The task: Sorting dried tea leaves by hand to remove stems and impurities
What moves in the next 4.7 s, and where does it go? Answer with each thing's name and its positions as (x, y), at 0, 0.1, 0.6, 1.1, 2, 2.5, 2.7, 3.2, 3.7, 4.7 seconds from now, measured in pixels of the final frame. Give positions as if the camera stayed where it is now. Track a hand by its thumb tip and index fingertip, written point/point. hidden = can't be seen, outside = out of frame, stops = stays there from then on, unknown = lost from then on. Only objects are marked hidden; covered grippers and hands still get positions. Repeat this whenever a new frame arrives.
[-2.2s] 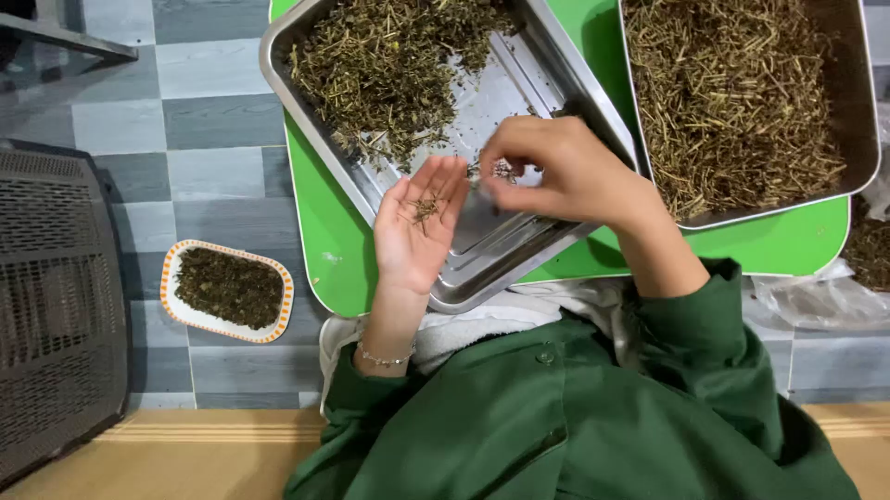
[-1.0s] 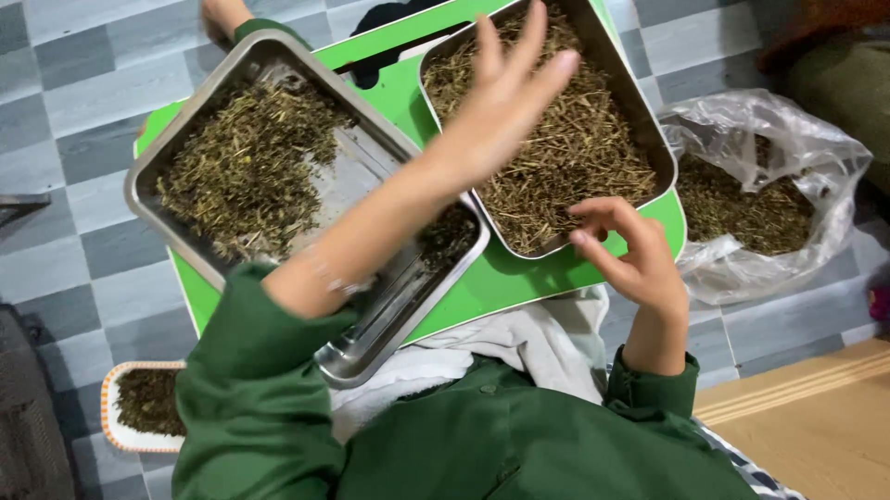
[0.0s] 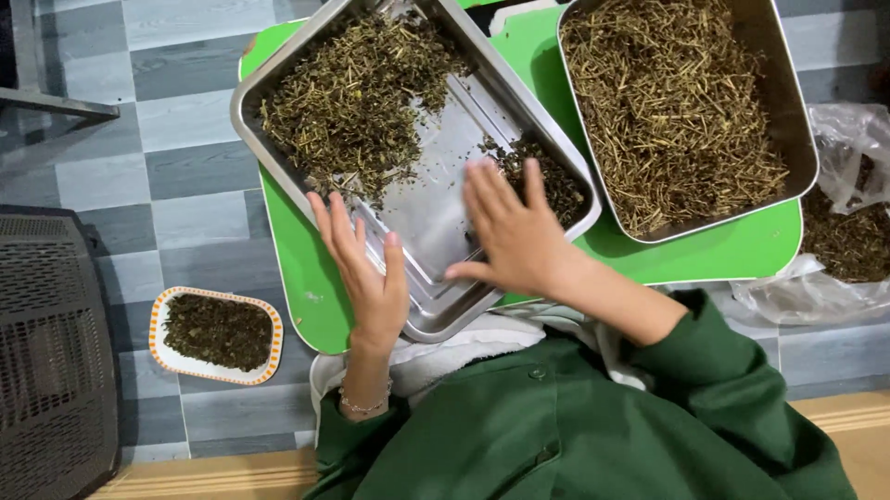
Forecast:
left hand: (394, 234)/(336, 197) (392, 234)/(342, 195) (391, 235)/(349, 197) (395, 234)/(354, 196) (389, 233)/(347, 193) (383, 232)/(382, 205) (361, 205)/(360, 182) (315, 101)/(327, 83) (300, 202)/(329, 190) (331, 205)/(356, 192)
right hand: (438, 281)/(463, 188) (415, 282)/(427, 191) (414, 231)/(455, 143) (458, 303)/(487, 214) (485, 266)/(503, 228) (509, 195)/(504, 195) (503, 214)/(521, 207) (443, 174)/(398, 124) (374, 125)/(348, 98) (394, 133)/(382, 113)

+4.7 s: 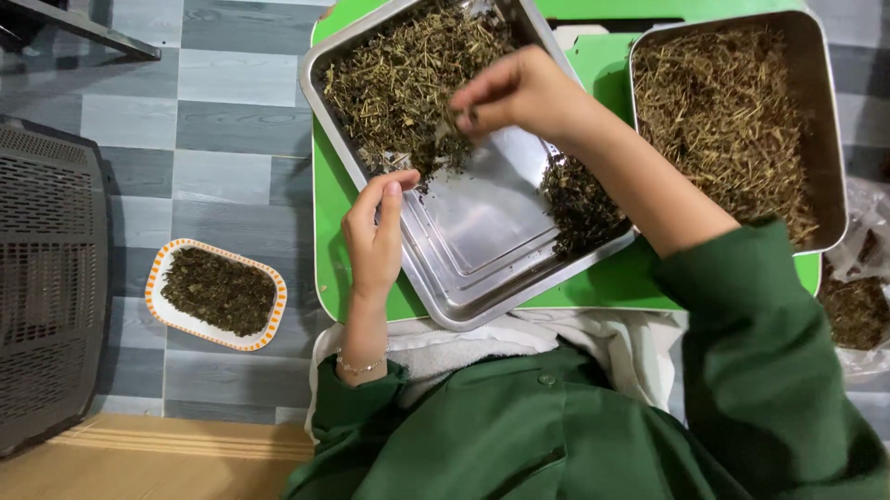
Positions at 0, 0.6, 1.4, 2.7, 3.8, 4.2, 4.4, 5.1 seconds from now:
small clump of dried tea leaves: (453, 139) (490, 225) (505, 226) stops
left hand: (392, 185)/(415, 177) (449, 198)/(451, 193) (466, 190)/(465, 181) (449, 238)/(441, 230) (415, 214)/(419, 236) (502, 232)/(484, 205) (492, 225)/(491, 207) (487, 218)/(491, 213)
right hand: (461, 127)/(454, 106) (495, 228)/(488, 217) (507, 195)/(498, 180) (464, 197)/(466, 188) (504, 201)/(508, 191) (505, 218)/(504, 208) (502, 222)/(503, 212) (508, 210)/(508, 204)

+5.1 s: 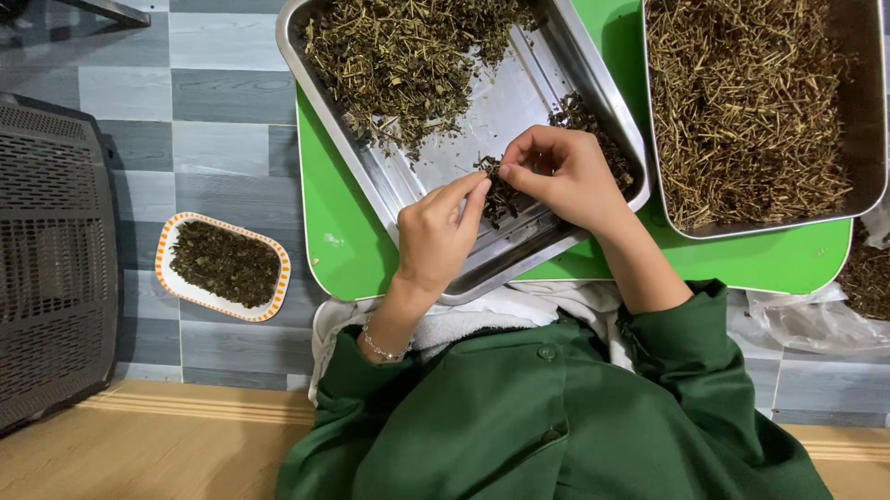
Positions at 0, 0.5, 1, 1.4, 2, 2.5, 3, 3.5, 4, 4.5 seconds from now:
left hand: (482, 182)/(487, 176) (482, 197)/(488, 195) (481, 193)/(482, 187) (483, 195)/(484, 191) (488, 200)/(494, 200) (486, 196)/(477, 197) (449, 168)/(488, 157) (497, 191)/(493, 168) (497, 193)/(495, 186) (483, 187)/(484, 187)
right hand: (506, 173)/(505, 167) (515, 151)/(516, 150) (513, 168)/(500, 166) (497, 186)/(492, 180) (497, 187)/(497, 181) (505, 179)/(502, 171) (477, 208)/(462, 200) (505, 190)/(508, 178) (501, 190)/(501, 169) (492, 196)/(504, 193)

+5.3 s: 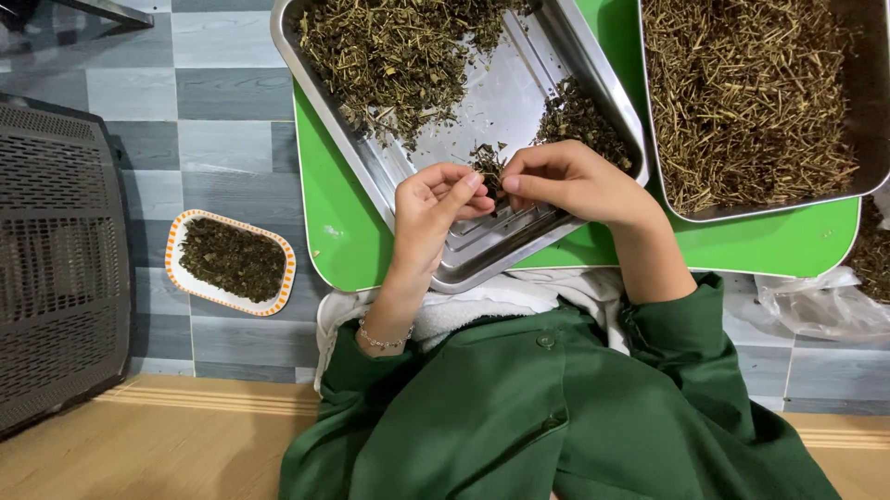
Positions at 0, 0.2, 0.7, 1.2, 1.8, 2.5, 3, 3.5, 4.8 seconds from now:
small bunch of tea stems: hidden hidden hidden (446, 198) (409, 194) (406, 196) (408, 197) (410, 196) (428, 199)
left hand: (477, 175)/(480, 177) (483, 181)/(483, 181) (472, 178)/(479, 179) (434, 159)/(466, 149) (369, 156)/(385, 130) (367, 156)/(395, 126) (373, 156)/(400, 130) (377, 153)/(407, 132) (406, 155)/(441, 137)
right hand: (503, 185)/(503, 200) (509, 171)/(506, 183) (501, 172)/(494, 171) (462, 187)/(465, 180) (465, 189)/(469, 179) (487, 179)/(486, 166) (478, 187)/(479, 169) (477, 175)/(486, 169) (494, 137)/(496, 127)

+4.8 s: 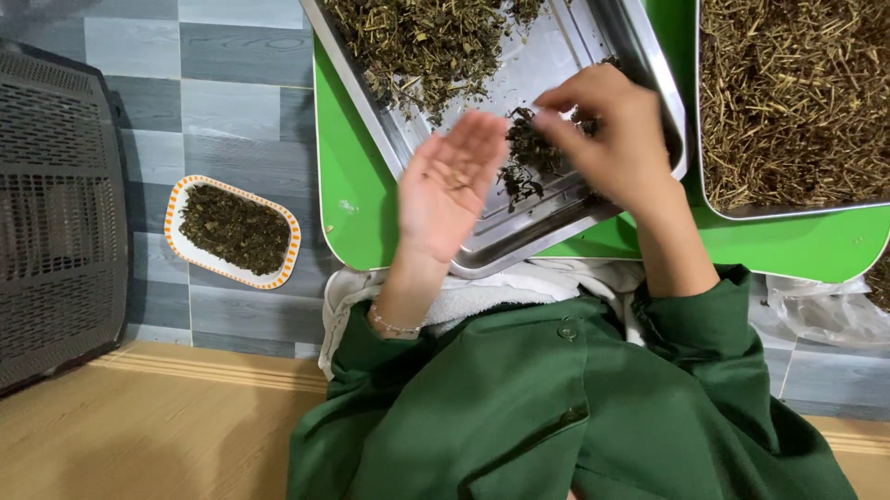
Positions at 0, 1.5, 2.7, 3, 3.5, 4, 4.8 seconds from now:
small bunch of tea stems: (456, 179) (468, 180) (469, 182) (478, 186) (466, 178) (472, 182) (439, 172)
left hand: (436, 130)/(477, 112) (455, 137)/(492, 118) (453, 142)/(491, 124) (464, 146)/(505, 130) (447, 139)/(490, 110) (455, 147)/(494, 127) (409, 134)/(446, 110)
right hand: (533, 116)/(537, 105) (508, 149)/(503, 144) (505, 179)/(506, 172) (522, 144)/(513, 138) (511, 170)/(484, 170) (485, 185)/(499, 169) (514, 172)/(517, 153)

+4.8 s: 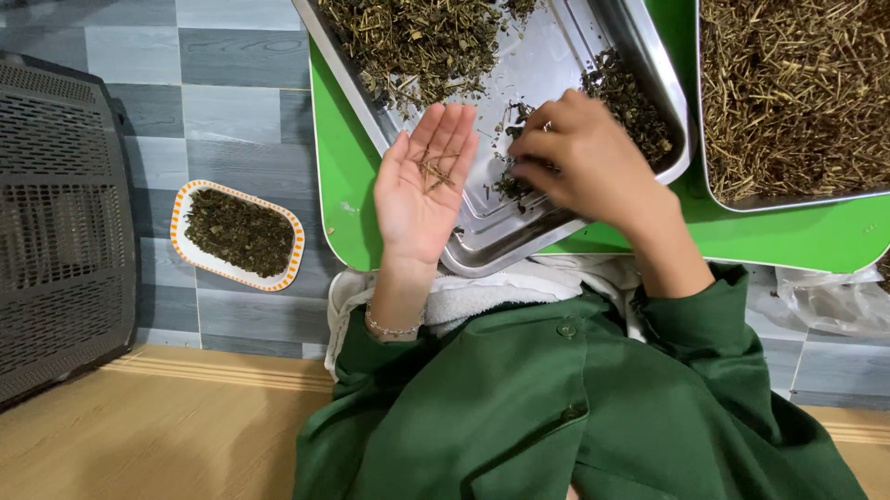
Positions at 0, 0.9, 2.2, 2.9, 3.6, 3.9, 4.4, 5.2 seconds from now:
small bunch of tea stems: (434, 172) (447, 173) (462, 175) (461, 174) (473, 175) (468, 174) (467, 174) (480, 179)
left hand: (403, 135)/(439, 109) (423, 139)/(459, 109) (441, 138)/(482, 115) (438, 139)/(477, 117) (460, 139)/(495, 122) (450, 135)/(493, 118) (448, 136)/(492, 120) (464, 141)/(499, 136)
right hand: (510, 170)/(512, 151) (495, 176)/(499, 163) (531, 188)/(540, 169) (564, 197)/(576, 186) (498, 163)/(491, 155) (551, 160)/(534, 142) (540, 160)/(536, 156) (506, 144)/(484, 130)

